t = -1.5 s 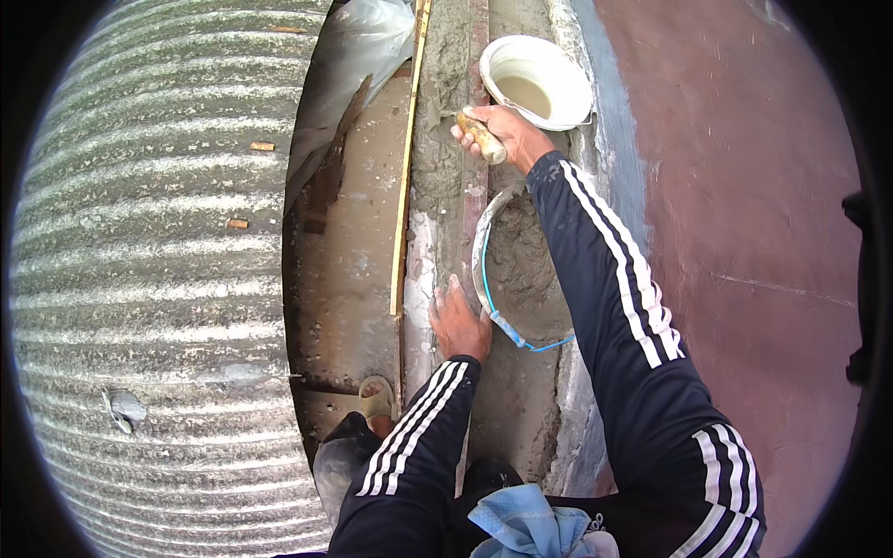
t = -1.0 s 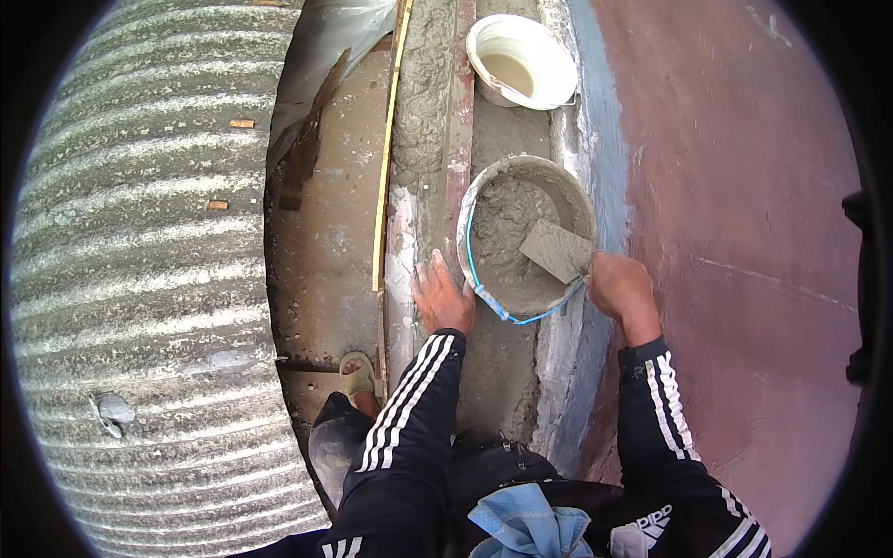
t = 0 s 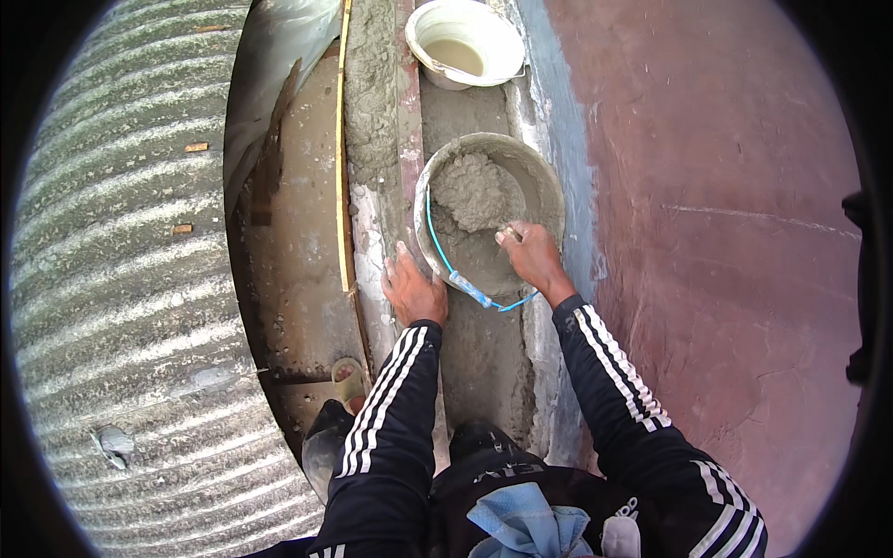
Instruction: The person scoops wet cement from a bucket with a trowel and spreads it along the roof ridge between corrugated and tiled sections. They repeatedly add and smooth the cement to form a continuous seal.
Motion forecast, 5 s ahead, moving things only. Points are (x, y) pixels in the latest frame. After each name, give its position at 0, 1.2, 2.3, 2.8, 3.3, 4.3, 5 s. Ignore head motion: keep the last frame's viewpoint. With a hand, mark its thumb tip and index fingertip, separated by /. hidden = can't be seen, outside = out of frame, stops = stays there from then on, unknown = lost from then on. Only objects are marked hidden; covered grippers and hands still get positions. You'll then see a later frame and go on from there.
wooden-handled trowel: (495, 216) (510, 218) (507, 220) (511, 208) (407, 54) (530, 252) (547, 338)
cement bucket with blue handle: (490, 218) (490, 218) (490, 218) (490, 218) (490, 218) (498, 251) (500, 373)
left hand: (435, 272)/(397, 245) (441, 268)/(401, 246) (443, 267)/(402, 244) (441, 269)/(402, 246) (442, 266)/(400, 243) (453, 271)/(436, 245) (451, 385)/(435, 341)
right hand: (501, 235)/(509, 227) (519, 248)/(528, 236) (517, 233)/(522, 231) (533, 230)/(530, 226) (430, 64)/(434, 64) (518, 281)/(522, 269) (548, 364)/(548, 362)

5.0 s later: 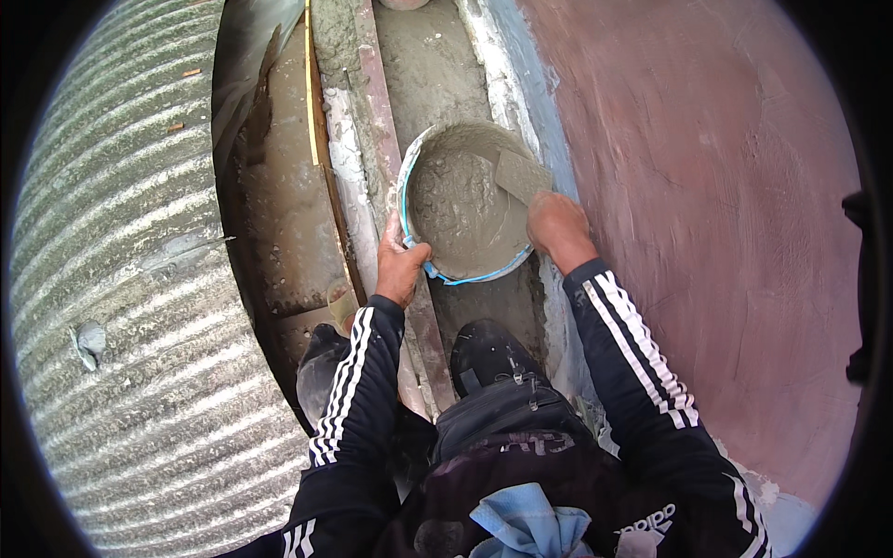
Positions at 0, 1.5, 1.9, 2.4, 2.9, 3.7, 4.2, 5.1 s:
wooden-handled trowel: (532, 188) (492, 174) (371, 75) (531, 190) (486, 226) (487, 243) (489, 227) (383, 42)
left hand: (430, 249)/(410, 207) (439, 244)/(404, 216) (441, 239)/(413, 220) (422, 201)/(423, 168) (424, 219)/(430, 178) (431, 222)/(432, 181) (386, 180)/(408, 166) (415, 177)/(412, 164)
right hand: (539, 217)/(541, 219) (497, 193)/(503, 196) (371, 79)/(376, 77) (539, 214)/(545, 204) (511, 240)/(510, 240) (482, 260)/(485, 257) (498, 253)/(497, 248) (381, 70)/(399, 64)

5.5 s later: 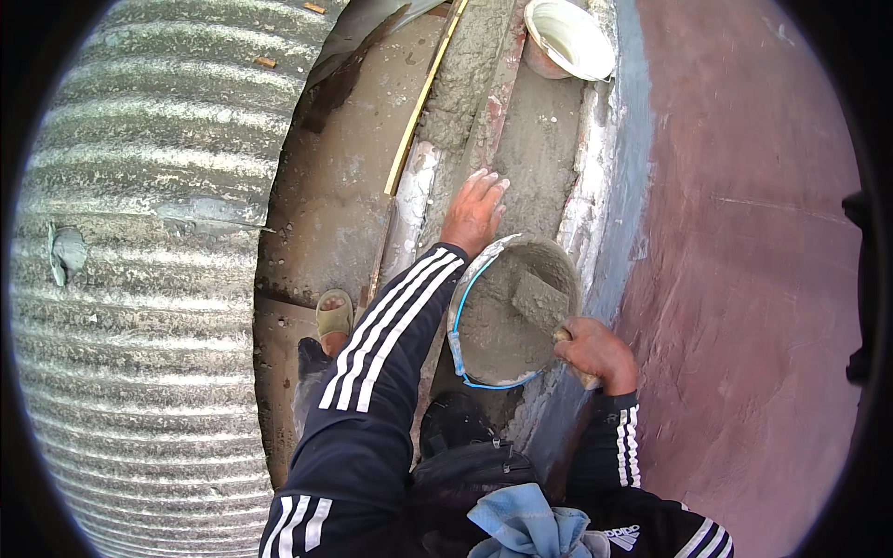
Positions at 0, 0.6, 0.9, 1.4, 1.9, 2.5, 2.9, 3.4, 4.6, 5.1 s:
white plastic water bucket: (567, 39) (567, 41) (568, 50) (559, 121) (552, 168) stops
small dark sponge piece: hidden hidden hidden hidden hidden hidden hidden hidden (521, 187) (437, 212)
left hand: (501, 210)/(506, 183) (505, 215)/(504, 188) (507, 216)/(504, 190) (507, 212)/(505, 178) (419, 213)/(389, 181) (402, 218)/(393, 182) (408, 221)/(392, 187) (409, 214)/(392, 182) (411, 209)/(401, 187) (369, 197)/(390, 181)
right hand: (558, 346)/(565, 340) (584, 59)/(582, 65) (576, 70)/(571, 67) (577, 160)/(572, 156) (578, 207)/(572, 207) (538, 176)/(540, 174) (536, 180)/(540, 175) (556, 187)/(552, 186) (504, 184)/(505, 178) (434, 217)/(435, 206)

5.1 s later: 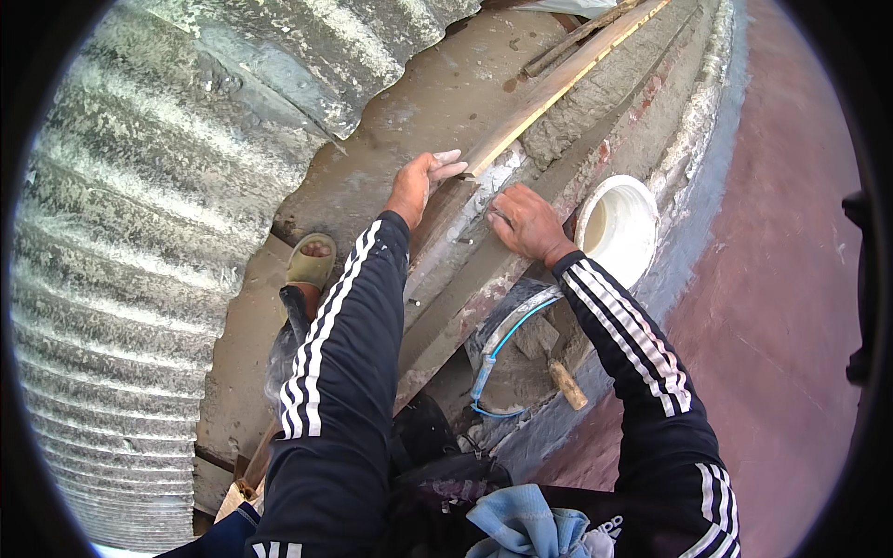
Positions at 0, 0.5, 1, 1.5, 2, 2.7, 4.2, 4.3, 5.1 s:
small dark sponge piece: (498, 215) (498, 220) (497, 220) (503, 219) (489, 213) (631, 366) hidden hidden hidden
left hand: (436, 161)/(459, 155) (471, 158)/(465, 178) (463, 163)/(459, 163) (469, 159)/(462, 173) (446, 159)/(449, 158) (406, 265)/(409, 232) (37, 353)/(36, 323) (40, 355)/(35, 326) (51, 351)/(34, 319)
right hand: (493, 219)/(499, 207) (494, 221)/(499, 210) (494, 219)/(498, 207) (499, 218)/(502, 209) (486, 221)/(490, 208) (634, 374)/(628, 363) (400, 335)/(432, 340) (401, 337)/(432, 342) (409, 339)/(437, 338)

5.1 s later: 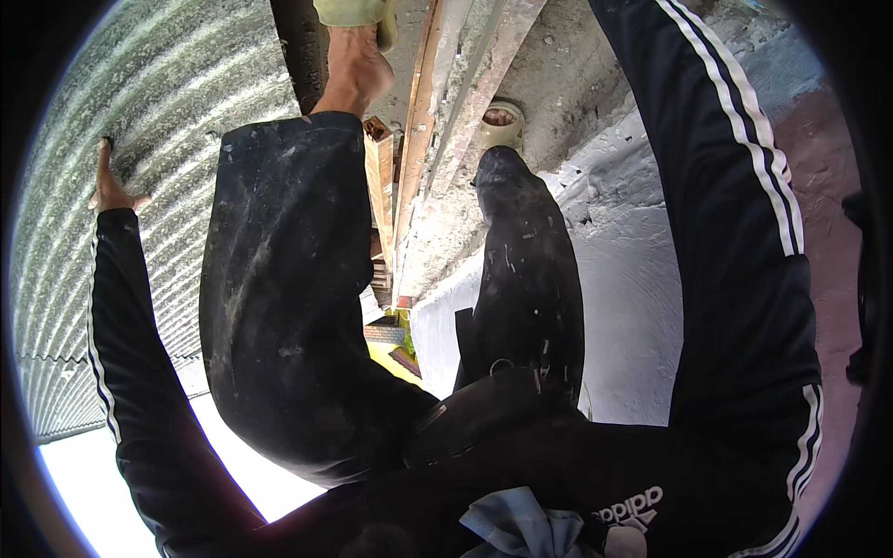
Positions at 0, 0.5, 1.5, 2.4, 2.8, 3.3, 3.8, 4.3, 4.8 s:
olive slide sandal: (354, 17) (354, 17) (470, 47) (424, 172) (424, 172) (424, 172) (424, 172) hidden hidden
left hand: (113, 134)/(105, 145) (136, 151)/(106, 141) (104, 170)/(94, 152) (385, 319)/(375, 311) (379, 304)/(372, 288) (382, 313)/(377, 300) (437, 291)/(439, 287) (441, 313)/(450, 308) (443, 298)/(447, 294)
right hand: outside outside (546, 72)/(547, 53) (463, 219)/(464, 202) (523, 330)/(537, 323) (505, 322)/(514, 313) (509, 323)/(513, 313) (394, 317)/(396, 307) (369, 316)/(371, 311)

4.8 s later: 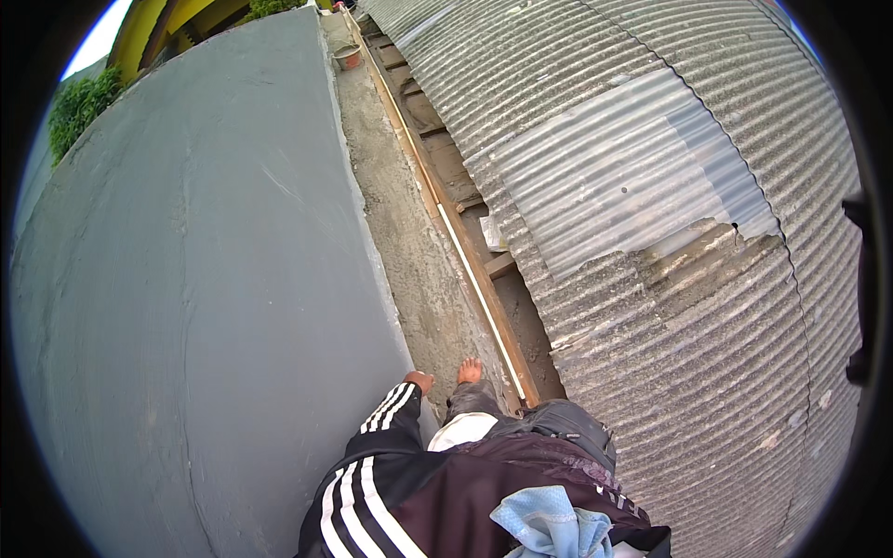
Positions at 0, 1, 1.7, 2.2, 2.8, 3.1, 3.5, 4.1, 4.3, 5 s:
left hand: (434, 375)/(432, 382) (338, 22)/(335, 25) (255, 13)/(246, 19) (282, 20)/(265, 28) (276, 12)/(265, 24) (279, 9)/(270, 19) (288, 16)/(273, 25) (298, 18)/(283, 19) stops
right hand: (588, 467)/(584, 470) (547, 366)/(548, 369) (507, 222)/(505, 226) (469, 150)/(465, 154) (430, 96)/(432, 100) (416, 42)/(416, 43) (413, 55)/(414, 56) (402, 37)/(402, 37) (400, 34)/(400, 34) (393, 20)/(394, 22)

